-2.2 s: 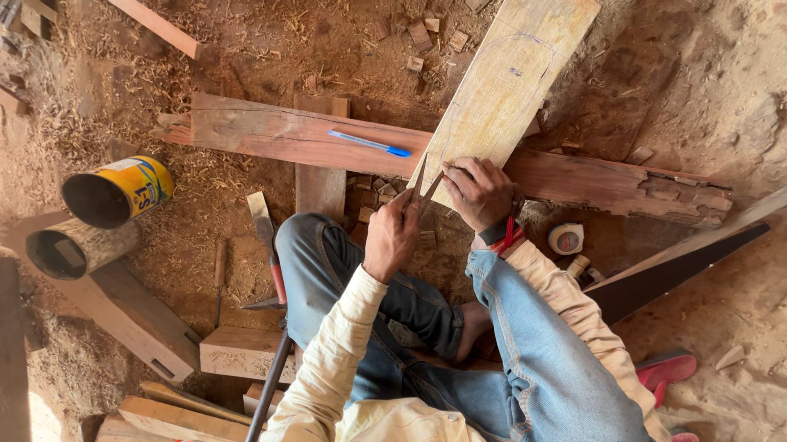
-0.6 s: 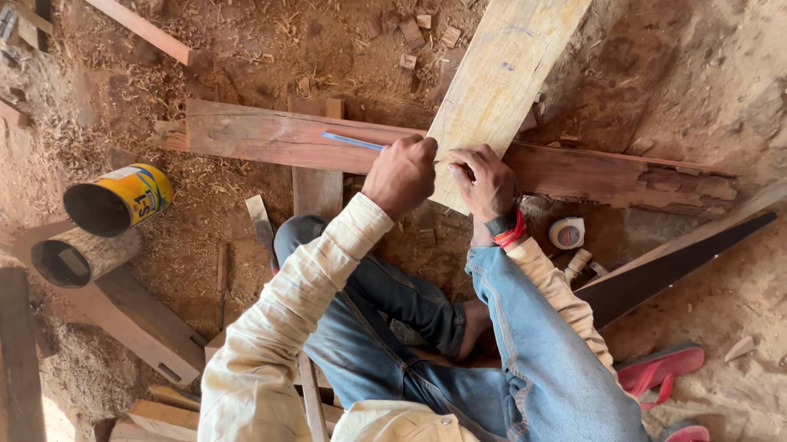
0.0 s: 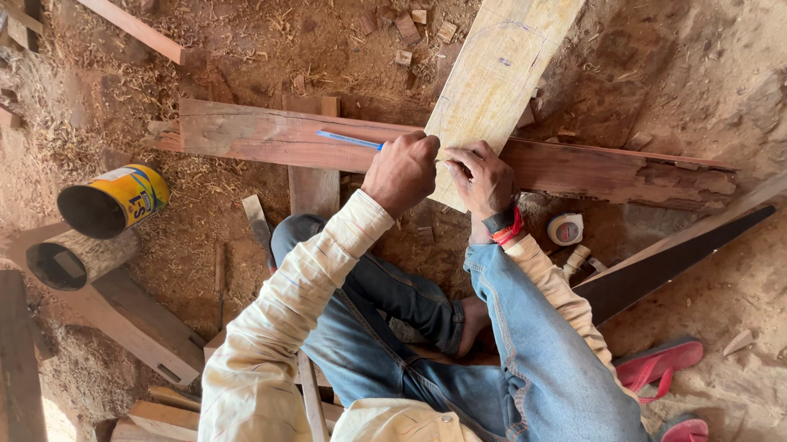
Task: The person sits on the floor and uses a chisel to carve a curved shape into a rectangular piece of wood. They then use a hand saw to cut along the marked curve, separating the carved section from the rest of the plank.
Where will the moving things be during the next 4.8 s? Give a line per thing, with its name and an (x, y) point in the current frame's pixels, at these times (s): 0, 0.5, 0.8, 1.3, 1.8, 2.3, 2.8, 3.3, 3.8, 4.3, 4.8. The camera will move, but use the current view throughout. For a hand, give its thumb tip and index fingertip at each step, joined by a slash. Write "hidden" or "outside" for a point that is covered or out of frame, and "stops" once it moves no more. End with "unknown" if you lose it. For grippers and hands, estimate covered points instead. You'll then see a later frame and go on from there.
pale rectangular wooden plank: (491, 86) (491, 86) (491, 86) (491, 86) (491, 86) (491, 86) (491, 86) (491, 86) (491, 86) (491, 86) (402, 131)
left hand: (430, 158)/(424, 158) (422, 160)/(414, 160) (422, 158)/(414, 158) (415, 166)/(418, 165) (414, 166)/(418, 165) (454, 140)/(443, 164) (473, 159)/(458, 190) (461, 160)/(453, 171) (406, 183)/(402, 184) (379, 168)/(373, 176) (405, 210)/(392, 212)
right hand: (446, 162)/(448, 151) (440, 162)/(442, 149) (441, 162)/(443, 149) (442, 159)/(438, 149) (455, 148)/(449, 136) (443, 179)/(442, 174) (455, 181)/(463, 183) (442, 187)/(446, 183) (411, 186)/(419, 183) (437, 131)/(457, 105) (428, 111)/(471, 99)

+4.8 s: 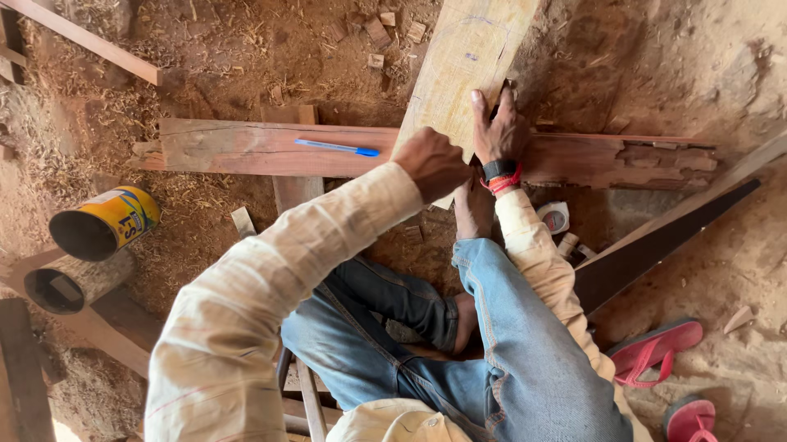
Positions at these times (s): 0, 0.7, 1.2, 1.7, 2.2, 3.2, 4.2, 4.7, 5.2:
pale rectangular wooden plank: (461, 86) (459, 86) (461, 82) (454, 82) (454, 84) (470, 83) (486, 78) stops
metal divider compass: hidden (417, 155) (416, 151) (415, 147) (421, 151) (433, 160) hidden hidden hidden
left hand: (447, 180)/(434, 182) (408, 141)/(399, 151) (416, 145)/(403, 143) (406, 162)/(400, 167) (422, 160)/(412, 160) (419, 157)/(420, 163) (449, 136)/(437, 138) (439, 171)/(432, 167) (441, 131)/(429, 132)
right hand: (473, 77)/(513, 67) (474, 83)/(501, 75) (470, 73)/(499, 63) (464, 74)/(494, 64) (463, 73)/(493, 62) (480, 76)/(504, 72) (491, 68)/(520, 65) (487, 66)/(515, 62) (489, 72)/(514, 67)

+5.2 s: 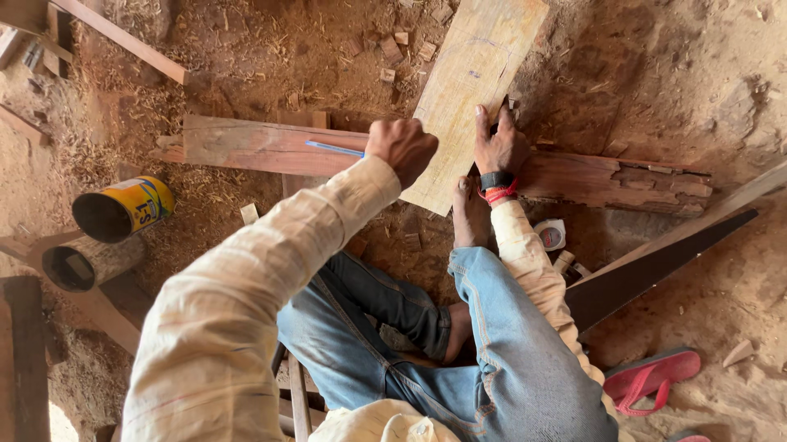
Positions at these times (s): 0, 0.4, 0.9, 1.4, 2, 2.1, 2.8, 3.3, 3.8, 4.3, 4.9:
pale rectangular wooden plank: (465, 99) (459, 101) (464, 100) (472, 99) (476, 96) (474, 95) (481, 98) stops
left hand: (423, 155)/(409, 155) (423, 192)/(413, 189) (406, 166)/(400, 166) (418, 186)/(420, 183) (449, 192)/(446, 181) (442, 181)/(438, 169) (426, 176)/(429, 154) (432, 163)/(438, 163) (427, 172)/(427, 174) (414, 185)/(419, 168) (431, 224)/(423, 223)
right hand: (476, 90)/(507, 86) (470, 89)/(502, 85) (475, 92)/(508, 89) (475, 90)/(487, 76) (486, 79)/(527, 64) (487, 81)/(519, 64) (487, 80)/(526, 59) (493, 86)/(519, 75) (496, 92)/(527, 78) (496, 93)/(537, 80) (504, 95)/(541, 79)

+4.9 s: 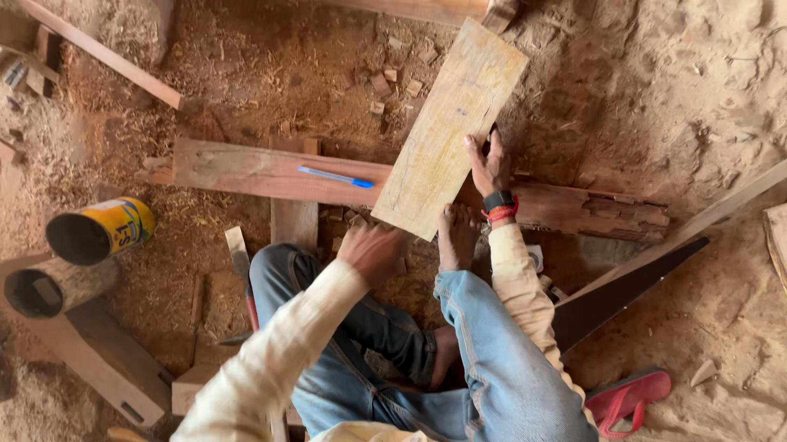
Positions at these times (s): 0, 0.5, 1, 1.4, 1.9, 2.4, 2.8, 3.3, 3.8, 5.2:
pale rectangular wooden plank: (450, 129) (466, 148) (459, 187) (460, 188) (458, 190) (454, 181) stops
hand saw with wooden handle: (600, 306) (600, 306) (600, 306) (608, 305) (634, 304) (523, 197) (485, 222) (460, 217) (450, 198) (451, 204)
left hand: (400, 247)/(393, 247) (406, 249)/(401, 234) (388, 244)/(384, 229) (386, 247)/(379, 239) (384, 260)/(372, 242) (428, 281)/(420, 232) (406, 320)/(401, 267) (386, 279)/(384, 253) (382, 247)/(368, 233) (392, 256)/(378, 246)
right hand: (464, 122)/(497, 108) (475, 157)/(511, 144) (568, 224)/(585, 222) (578, 308)/(622, 321) (687, 289)/(719, 284) (536, 202)/(584, 180) (562, 172)/(615, 158) (532, 169)/(570, 149) (527, 172)/(559, 151) (514, 164)/(537, 135)

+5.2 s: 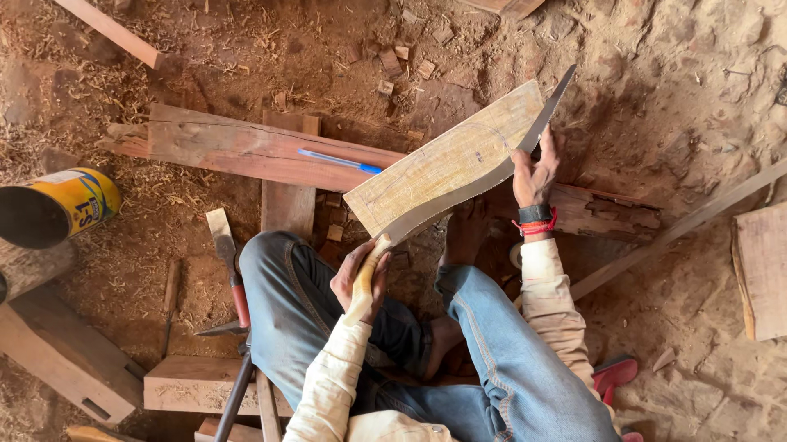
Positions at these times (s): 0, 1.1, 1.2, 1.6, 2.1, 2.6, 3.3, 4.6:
hand saw with wooden handle: (457, 196) (423, 229) (422, 229) (419, 207) (421, 211) (426, 241) (423, 206) (420, 211)
left hand: (387, 254)/(371, 242) (339, 299)/(338, 273) (343, 303)/(342, 278) (329, 269)/(317, 255) (341, 287)/(327, 276) (337, 319)/(340, 295) (387, 259)/(383, 231) (395, 257)/(390, 242)
right hand: (518, 151)/(545, 120) (523, 133)/(558, 120) (520, 143)/(555, 123) (519, 152)/(544, 127) (515, 159)/(534, 131) (521, 150)/(546, 123) (514, 153)/(539, 129) (509, 166)/(530, 142)

